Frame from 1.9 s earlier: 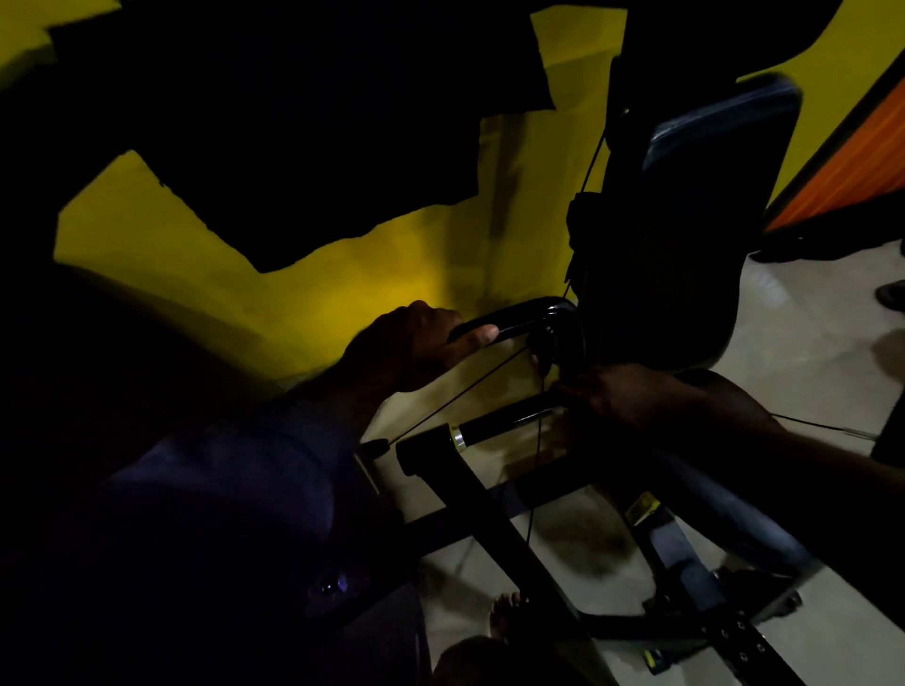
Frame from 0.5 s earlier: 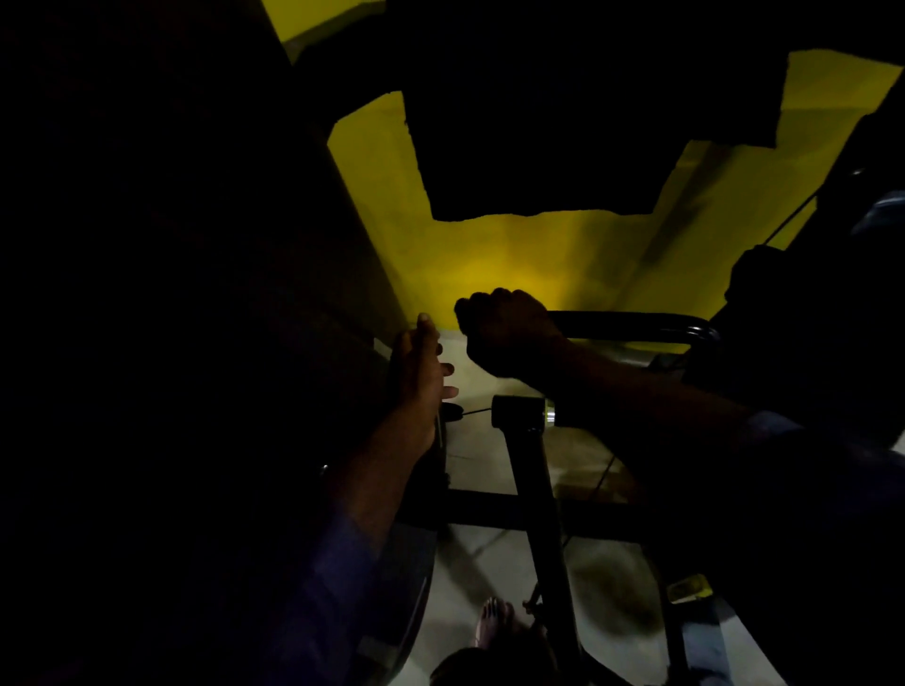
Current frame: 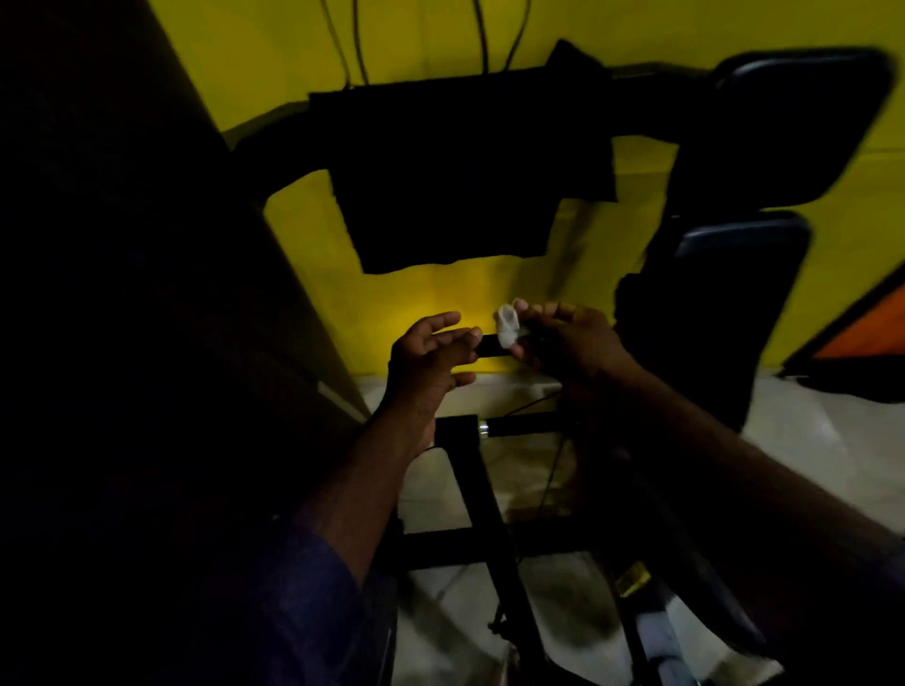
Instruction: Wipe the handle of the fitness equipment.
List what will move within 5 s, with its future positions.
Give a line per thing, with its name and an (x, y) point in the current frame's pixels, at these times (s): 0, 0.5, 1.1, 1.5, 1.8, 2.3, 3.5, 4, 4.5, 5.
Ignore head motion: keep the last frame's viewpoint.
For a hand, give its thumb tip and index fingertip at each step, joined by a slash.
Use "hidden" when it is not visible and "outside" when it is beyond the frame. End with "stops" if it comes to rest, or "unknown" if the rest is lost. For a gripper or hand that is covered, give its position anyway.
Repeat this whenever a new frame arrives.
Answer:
white wipe: (508, 325) outside hidden hidden hidden hidden outside outside outside outside
left hand: (479, 336)/(461, 321) outside unknown
right hand: (518, 311)/(516, 321) outside unknown

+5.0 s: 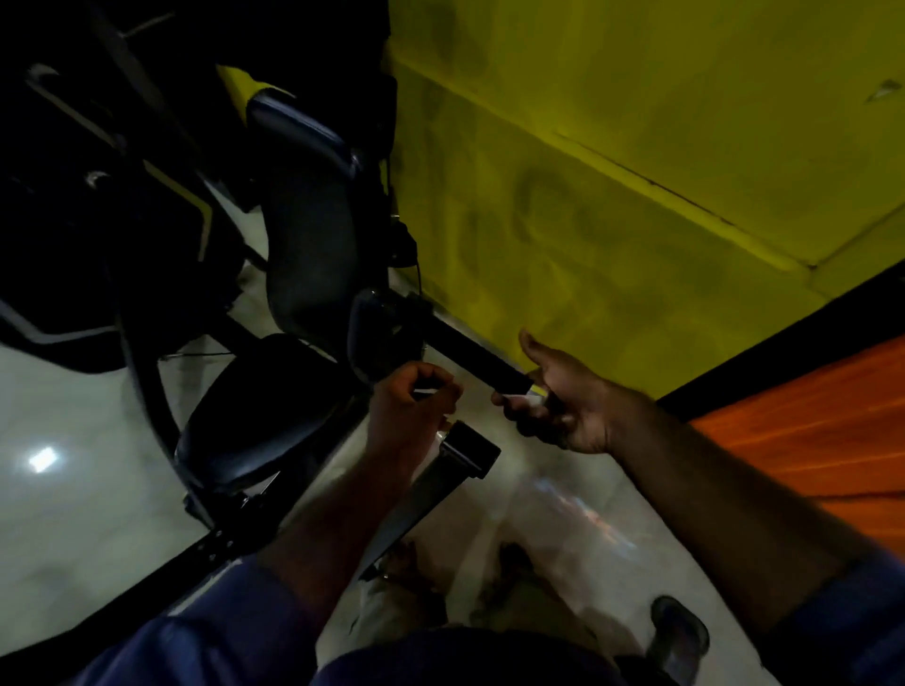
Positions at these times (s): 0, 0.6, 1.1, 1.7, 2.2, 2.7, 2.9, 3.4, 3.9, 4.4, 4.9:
white wipe: (525, 400) (537, 392) (547, 386) (493, 387) (543, 401) (496, 374) (501, 391) (466, 381) (425, 354) (383, 320) (377, 333)
left hand: (454, 388)/(451, 387) (449, 429)/(442, 428) (448, 418)/(443, 418) (475, 450)/(474, 449) (496, 463)/(494, 460) (541, 406)/(518, 407) (553, 403)/(531, 406) (524, 397)/(516, 396) (495, 389)/(472, 377) (487, 365)/(452, 361) (482, 358)/(449, 361)
right hand: (523, 328)/(495, 397) (498, 428)/(514, 402) (544, 377)/(520, 370) (533, 409)/(508, 401) (544, 387)/(521, 412) (515, 367)/(501, 364) (522, 386)/(513, 390) (496, 389)/(491, 394) (465, 344)/(453, 359) (404, 294)/(401, 315) (364, 314)/(370, 326)

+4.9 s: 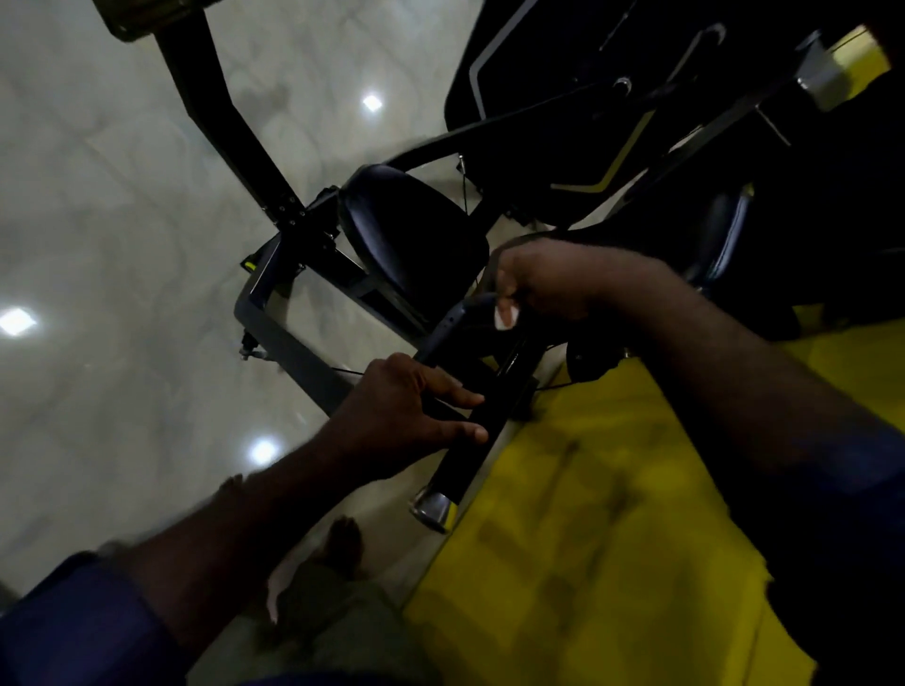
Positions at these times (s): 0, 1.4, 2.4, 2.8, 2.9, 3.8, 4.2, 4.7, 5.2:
white wipe: (505, 317) (496, 309) (469, 397) (542, 283) (556, 289) (554, 301) (536, 339) (497, 386) (511, 400)
left hand: (485, 436)/(478, 396) (484, 434)/(477, 400) (419, 352)/(424, 352) (506, 359)/(498, 335) (526, 360)/(516, 326) (524, 360)/(521, 334) (444, 379)/(456, 374) (390, 423)/(411, 406) (355, 457)/(360, 415)
right hand: (526, 301)/(513, 308) (510, 296)/(494, 307) (507, 451)/(469, 423) (559, 309)/(543, 288) (567, 318)/(551, 290) (556, 322)/(544, 301) (541, 369)/(546, 337) (485, 422)/(498, 382) (507, 426)/(526, 404)

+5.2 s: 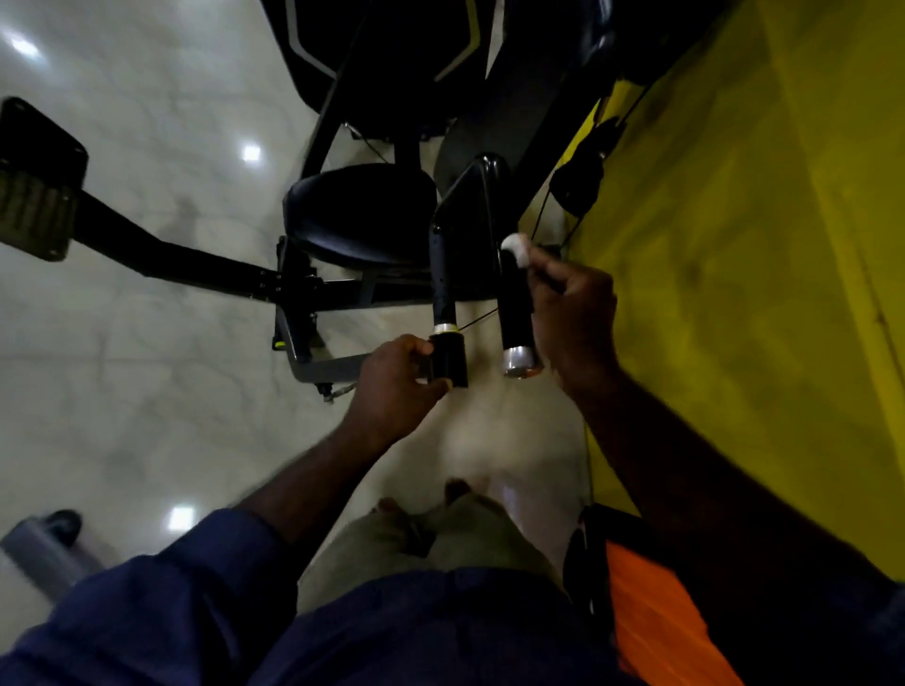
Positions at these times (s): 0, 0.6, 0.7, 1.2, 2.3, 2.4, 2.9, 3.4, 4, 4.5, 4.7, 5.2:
white wipe: (515, 249) (535, 288) (516, 299) (431, 329) (428, 309) (449, 290) (455, 308) (456, 295) (461, 224) (466, 155) (431, 219) (439, 187)
left hand: (446, 382)/(426, 354) (427, 372)/(427, 347) (416, 367)/(423, 343) (394, 352)/(412, 340) (394, 346)/(411, 337) (396, 328)/(407, 318) (410, 283)/(416, 277) (397, 230)/(413, 213) (381, 221)/(399, 214) (389, 232)/(398, 218) (381, 225)/(393, 214) (368, 227)/(379, 219)
right hand: (527, 268)/(529, 242) (536, 304)/(532, 300) (535, 308)/(533, 291) (439, 388)/(430, 334) (442, 326)/(431, 310) (453, 287)/(447, 281) (460, 309)/(458, 320) (458, 286)/(453, 294) (461, 247)/(456, 241) (455, 165)/(463, 173) (419, 249)/(419, 241) (423, 223)/(436, 211)

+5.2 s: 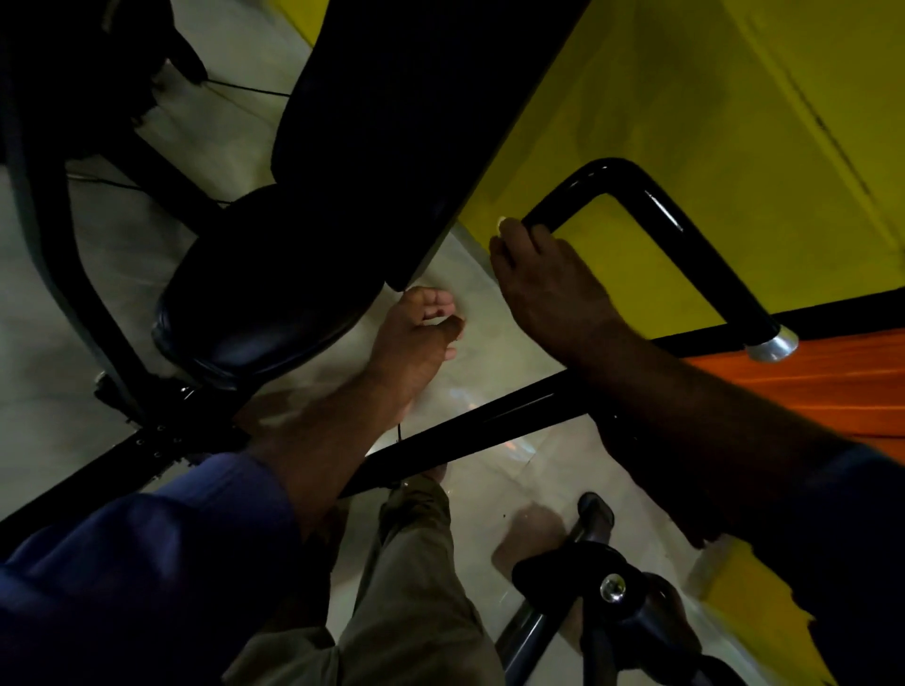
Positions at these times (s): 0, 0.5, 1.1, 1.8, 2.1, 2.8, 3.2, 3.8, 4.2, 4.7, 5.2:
white wipe: (502, 223) (527, 283) (532, 289) (566, 224) (561, 224) (674, 200) (722, 253) (709, 246) (772, 323) (777, 322) (761, 362)
left hand: (458, 321)/(455, 303) (498, 322)/(480, 285) (530, 278)/(530, 265) (515, 246)/(525, 229) (517, 248)/(525, 224) (587, 206)/(641, 155) (597, 223)/(654, 159) (617, 201)/(617, 186) (737, 263)/(681, 232) (737, 274)/(690, 252) (742, 272)/(683, 252)
right hand: (522, 276)/(513, 252) (536, 299)/(532, 301) (551, 315)/(536, 298) (572, 236)/(567, 231) (571, 250)/(563, 228) (659, 258)/(676, 211) (685, 295)/(700, 255) (712, 317)/(731, 271) (779, 347)/(782, 313) (788, 342)/(768, 322) (762, 360)/(749, 342)

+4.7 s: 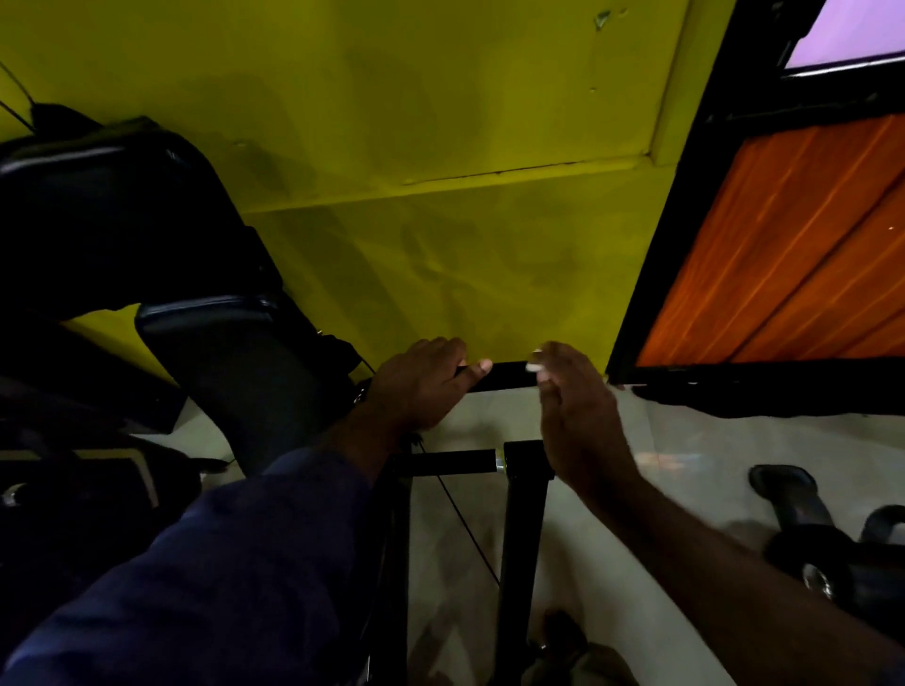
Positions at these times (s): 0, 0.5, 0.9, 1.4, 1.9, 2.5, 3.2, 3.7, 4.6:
white wipe: (536, 365) (575, 380) (533, 363) (708, 519) hidden hidden hidden outside outside
left hand: (485, 364)/(453, 375) (484, 361)/(454, 374) (485, 364)/(456, 375) (653, 462)/(641, 423) unknown
right hand: (549, 375)/(539, 363) (572, 379)/(555, 375) (561, 386)/(536, 356) (728, 521)/(706, 511) unknown

